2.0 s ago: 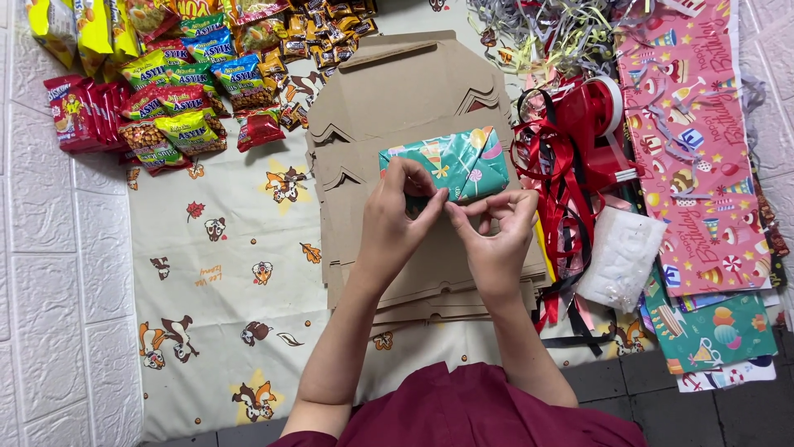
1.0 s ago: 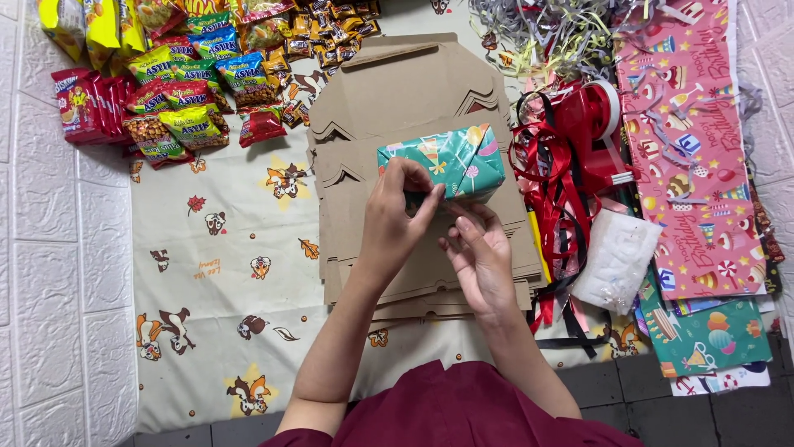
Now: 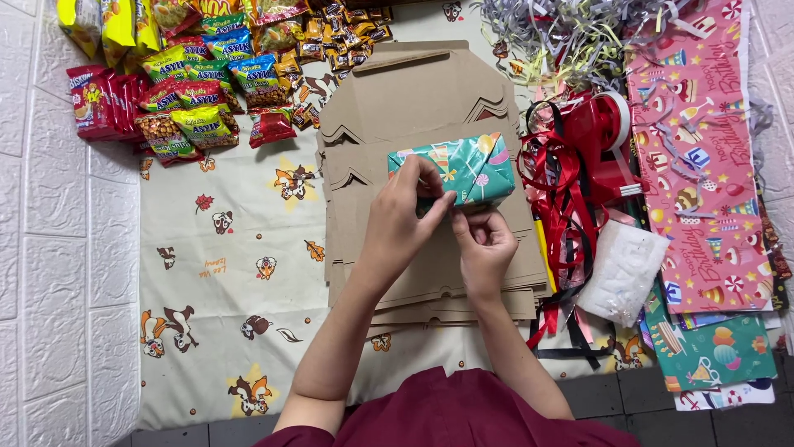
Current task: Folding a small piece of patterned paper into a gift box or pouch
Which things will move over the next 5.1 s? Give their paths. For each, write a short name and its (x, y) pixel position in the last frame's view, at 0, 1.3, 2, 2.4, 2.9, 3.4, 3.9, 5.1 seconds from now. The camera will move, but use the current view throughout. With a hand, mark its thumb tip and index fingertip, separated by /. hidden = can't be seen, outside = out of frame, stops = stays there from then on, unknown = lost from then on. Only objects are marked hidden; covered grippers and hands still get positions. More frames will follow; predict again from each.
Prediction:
box wrapped in teal patterned paper: (452, 173) (448, 173) (425, 194) (424, 190) (456, 191) (446, 215) (447, 203) (452, 194)
left hand: (452, 196)/(436, 186) (374, 190)/(382, 166) (351, 207)/(360, 165) (351, 225)/(354, 175) (393, 254)/(390, 249) (431, 250)/(395, 181) (437, 244)/(390, 166) (434, 160)/(448, 141)
right hand: (452, 214)/(460, 224) (528, 194)/(519, 159) (444, 250)/(484, 183) (440, 257)/(479, 201) (469, 239)/(520, 162) (464, 249)/(499, 172) (476, 237)/(479, 229) (485, 156)/(475, 146)

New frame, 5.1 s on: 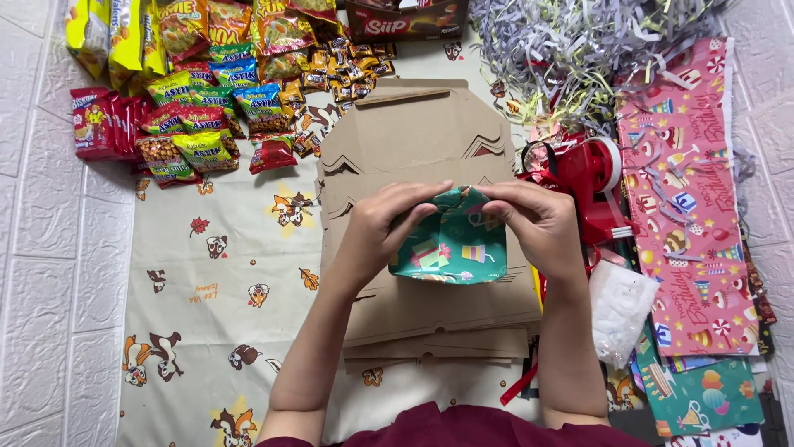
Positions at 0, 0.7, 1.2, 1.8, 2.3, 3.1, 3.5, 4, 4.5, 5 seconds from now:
left hand: (435, 206)/(449, 188) (437, 191)/(446, 185) (443, 183)/(452, 180) (449, 180)/(455, 178) (456, 180)/(461, 173) (462, 172)/(460, 170) (468, 178)/(467, 167) (458, 179)/(461, 168) (460, 191)/(466, 173) (450, 204)/(455, 194)
right hand: (484, 202)/(474, 192) (467, 195)/(464, 182) (462, 186)/(467, 179) (453, 171)/(458, 175) (467, 186)/(468, 178) (462, 189)/(466, 171) (475, 192)/(479, 185) (480, 194)/(478, 183) (481, 189)/(490, 186) (469, 204)/(470, 176)

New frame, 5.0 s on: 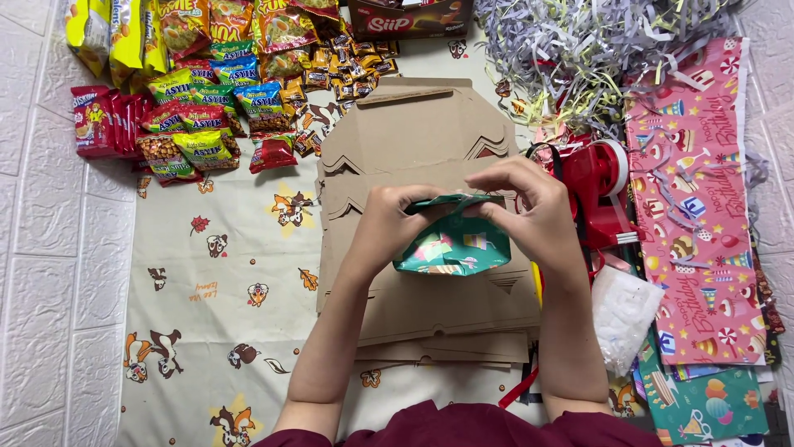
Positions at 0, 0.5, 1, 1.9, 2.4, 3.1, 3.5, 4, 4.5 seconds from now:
box wrapped in teal patterned paper: (453, 235) (448, 233) (442, 233) (451, 237) (452, 240) (456, 258) (454, 267) (453, 259) (453, 252)
left hand: (449, 208)/(454, 197) (440, 210)/(448, 194) (433, 206)/(446, 190) (428, 214)/(446, 193) (429, 214)/(433, 225) (422, 248)/(439, 248) (424, 248)/(439, 257) (410, 265)/(438, 259) (403, 258)/(438, 249)
right hand: (469, 209)/(470, 180) (432, 193)/(443, 191) (424, 194)/(427, 192) (476, 200)/(472, 202) (464, 233)/(461, 245) (495, 252)/(482, 236) (465, 227)/(459, 201) (466, 225)/(451, 214) (477, 220)/(478, 190)

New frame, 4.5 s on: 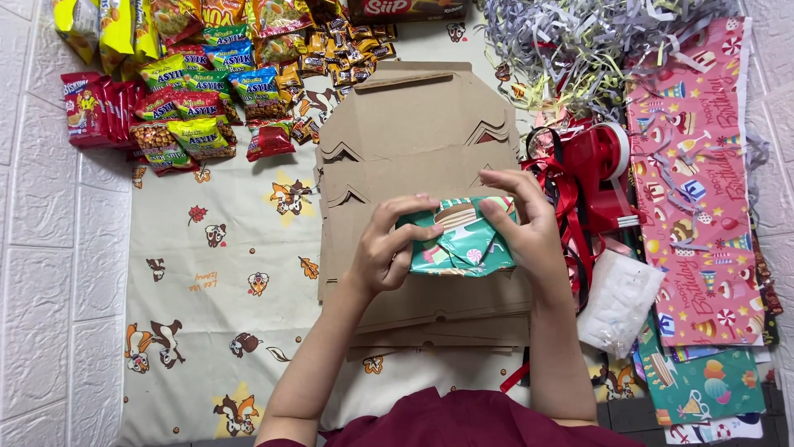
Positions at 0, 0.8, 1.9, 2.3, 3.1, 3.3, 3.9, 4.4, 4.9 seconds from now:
box wrapped in teal patterned paper: (457, 236) (460, 248) (452, 221) (452, 222) (450, 220) (452, 219) (450, 223) (456, 212) (453, 201)
left hand: (406, 243)/(441, 233) (405, 257)/(443, 244) (456, 259)/(451, 242) (455, 255)/(455, 249) (423, 234)/(412, 229) (424, 233)/(410, 231) (427, 229)/(413, 226) (431, 223)/(416, 216) (425, 231)/(409, 192)
right hand: (480, 204)/(481, 173) (493, 211)/(487, 175) (466, 243)/(473, 242) (457, 267)/(468, 232) (461, 211)/(467, 198) (466, 233)/(474, 200) (440, 195)/(450, 201) (470, 187)/(487, 161) (421, 293)/(481, 224)

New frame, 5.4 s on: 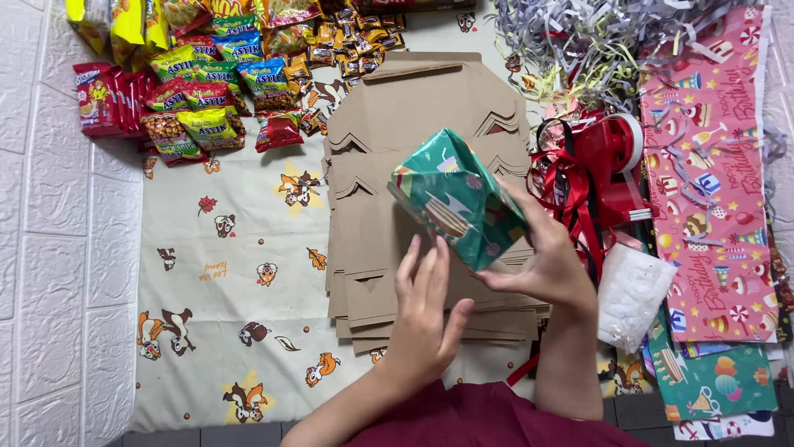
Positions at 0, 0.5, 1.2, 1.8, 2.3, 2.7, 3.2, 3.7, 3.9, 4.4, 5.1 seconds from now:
box wrapped in teal patterned paper: (457, 201) (467, 198) (461, 198) (449, 200) (458, 194) (462, 193) (460, 188) (461, 182) (459, 181) (462, 180) (464, 186)
left hand: (470, 303)/(442, 246) (472, 299)/(467, 260) (449, 201)/(430, 149) (432, 185)/(424, 167) (431, 181)/(423, 160) (436, 233)/(416, 205) (432, 215)/(417, 218) (431, 204)/(412, 209) stops
right hand: (475, 272)/(500, 183) (513, 244)/(481, 163) (476, 154)/(470, 152) (433, 168)/(428, 163) (500, 208)/(512, 189) (492, 222)/(511, 218) (495, 208)/(509, 221) (490, 202)/(522, 198) (483, 241)/(441, 224) (533, 241)/(486, 214) (545, 243)/(507, 211)

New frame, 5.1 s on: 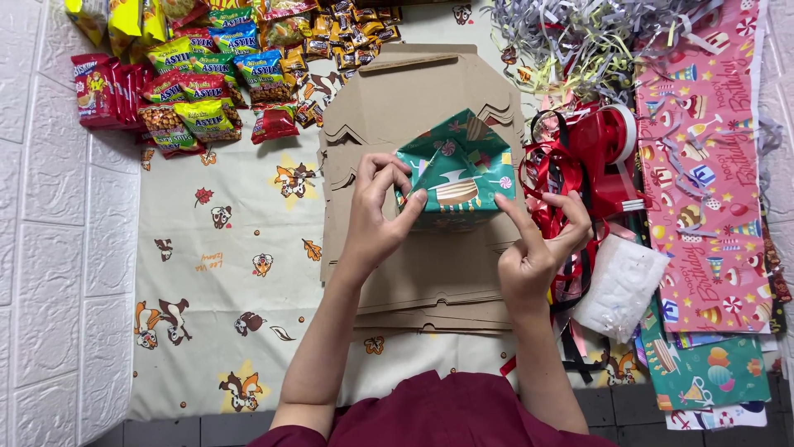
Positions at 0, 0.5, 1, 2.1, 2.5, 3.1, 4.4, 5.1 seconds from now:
box wrapped in teal patterned paper: (455, 174) (450, 175) (451, 177) (453, 176) (450, 174) (447, 188) (465, 188) (460, 171)
left hand: (424, 191)/(406, 199) (421, 191)/(402, 196) (385, 193)/(398, 192) (417, 206)/(406, 209) (415, 201)/(402, 204) (437, 169)/(452, 148) (432, 182)/(438, 173) (448, 179)/(442, 163)
right hand: (536, 232)/(498, 199) (452, 204)/(442, 175) (451, 206)/(445, 171) (460, 168)/(475, 156) (453, 161)/(474, 141) (457, 169)/(453, 145) (484, 165)/(491, 159) (465, 169)/(487, 160)

